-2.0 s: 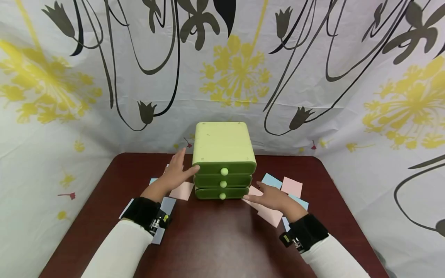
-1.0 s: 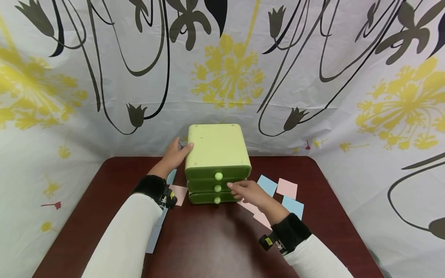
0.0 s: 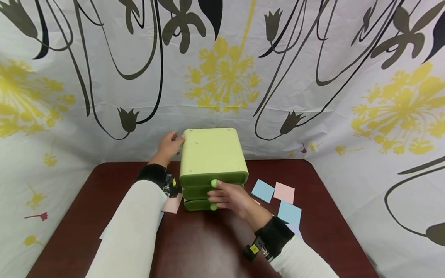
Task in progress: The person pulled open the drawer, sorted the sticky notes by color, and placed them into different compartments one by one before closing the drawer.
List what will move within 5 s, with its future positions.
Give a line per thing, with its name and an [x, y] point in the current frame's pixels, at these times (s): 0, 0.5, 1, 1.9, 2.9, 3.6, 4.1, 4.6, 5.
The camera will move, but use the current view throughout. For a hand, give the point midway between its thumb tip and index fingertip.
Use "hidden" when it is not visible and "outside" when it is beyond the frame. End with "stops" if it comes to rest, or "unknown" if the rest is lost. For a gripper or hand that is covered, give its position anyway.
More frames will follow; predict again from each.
green drawer with round knob: [213, 179] [214, 179] [214, 180] [216, 191] [218, 196] stops
left hand: [181, 133] [187, 132] [190, 134] [190, 135] [188, 134] [169, 152] [166, 181] [175, 201] [184, 215]
right hand: [216, 184] [214, 184] [214, 186] [216, 202] [219, 217] [235, 224] [270, 213] [269, 212] [261, 214]

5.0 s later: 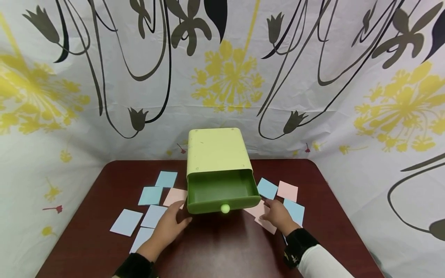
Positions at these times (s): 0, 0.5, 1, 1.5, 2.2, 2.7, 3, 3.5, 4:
pink sticky note pad: [266, 223] [267, 225] [266, 224] [266, 223] [274, 203] [272, 186] [257, 181] [228, 181] [207, 191]
left hand: [190, 210] [204, 228] [209, 233] [208, 234] [198, 232] [184, 228] [178, 227] [170, 228] [170, 229]
right hand: [265, 212] [263, 222] [263, 220] [265, 215] [280, 197] [282, 178] [267, 175] [236, 174] [213, 184]

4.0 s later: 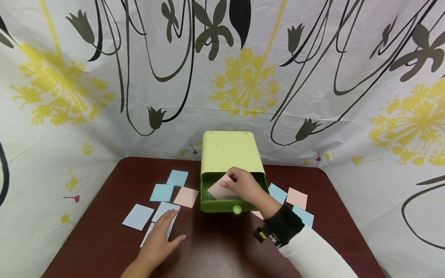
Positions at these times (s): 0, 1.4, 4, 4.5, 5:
pink sticky note pad: [258, 215] [258, 215] hidden [264, 220] [279, 199]
left hand: [183, 225] [188, 229] [243, 251] unknown

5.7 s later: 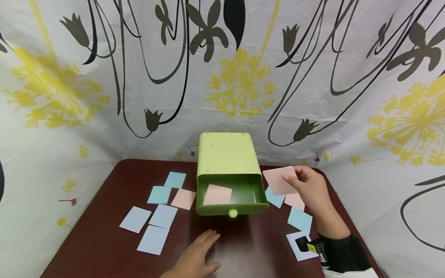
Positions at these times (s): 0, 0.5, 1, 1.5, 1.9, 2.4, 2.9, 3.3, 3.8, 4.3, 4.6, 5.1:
pink sticky note pad: [281, 180] [242, 183] [227, 192] stops
left hand: [222, 253] [218, 254] [218, 255] [219, 255] [221, 254] [229, 253] [238, 252] [236, 254] [236, 255] stops
right hand: [288, 174] [248, 179] [231, 186] [235, 189] [234, 186] [265, 170] [302, 175] [305, 190] [299, 195] [299, 198] [299, 202] [303, 200]

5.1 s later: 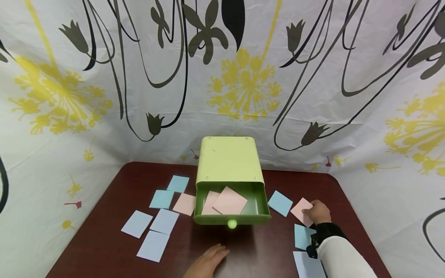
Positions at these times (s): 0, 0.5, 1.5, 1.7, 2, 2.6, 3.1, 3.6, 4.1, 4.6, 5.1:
pink sticky note pad: [302, 212] [304, 205] [256, 193] [241, 196] [229, 200] [231, 200] stops
left hand: [233, 269] [229, 269] [222, 268] [221, 267] [220, 266] [216, 264] [203, 251] [187, 215] [184, 201] [186, 201] [188, 203]
right hand: [312, 210] [315, 202] [268, 188] [250, 191] [236, 194] [239, 193] [230, 205] [192, 253] [176, 277] [184, 274] [188, 274]

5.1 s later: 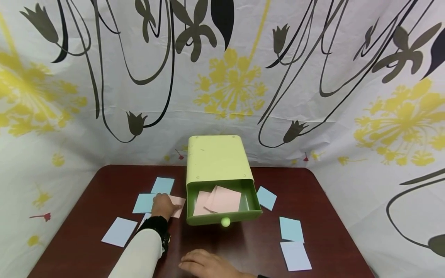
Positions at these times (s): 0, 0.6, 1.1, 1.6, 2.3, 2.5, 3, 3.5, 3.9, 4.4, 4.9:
pink sticky note pad: [177, 206] [177, 206] [176, 207] [176, 209] [167, 203] [162, 192] [182, 186] [205, 188] [226, 200] [229, 200] [232, 202]
left hand: [175, 205] [175, 205] [173, 203] [171, 202] [162, 194] [157, 185] [178, 176] [205, 178] [229, 192] [236, 195] [236, 193]
right hand: [184, 277] [191, 273] [201, 265] [209, 263] [219, 264] [223, 262] [234, 259] [245, 256] [250, 254] stops

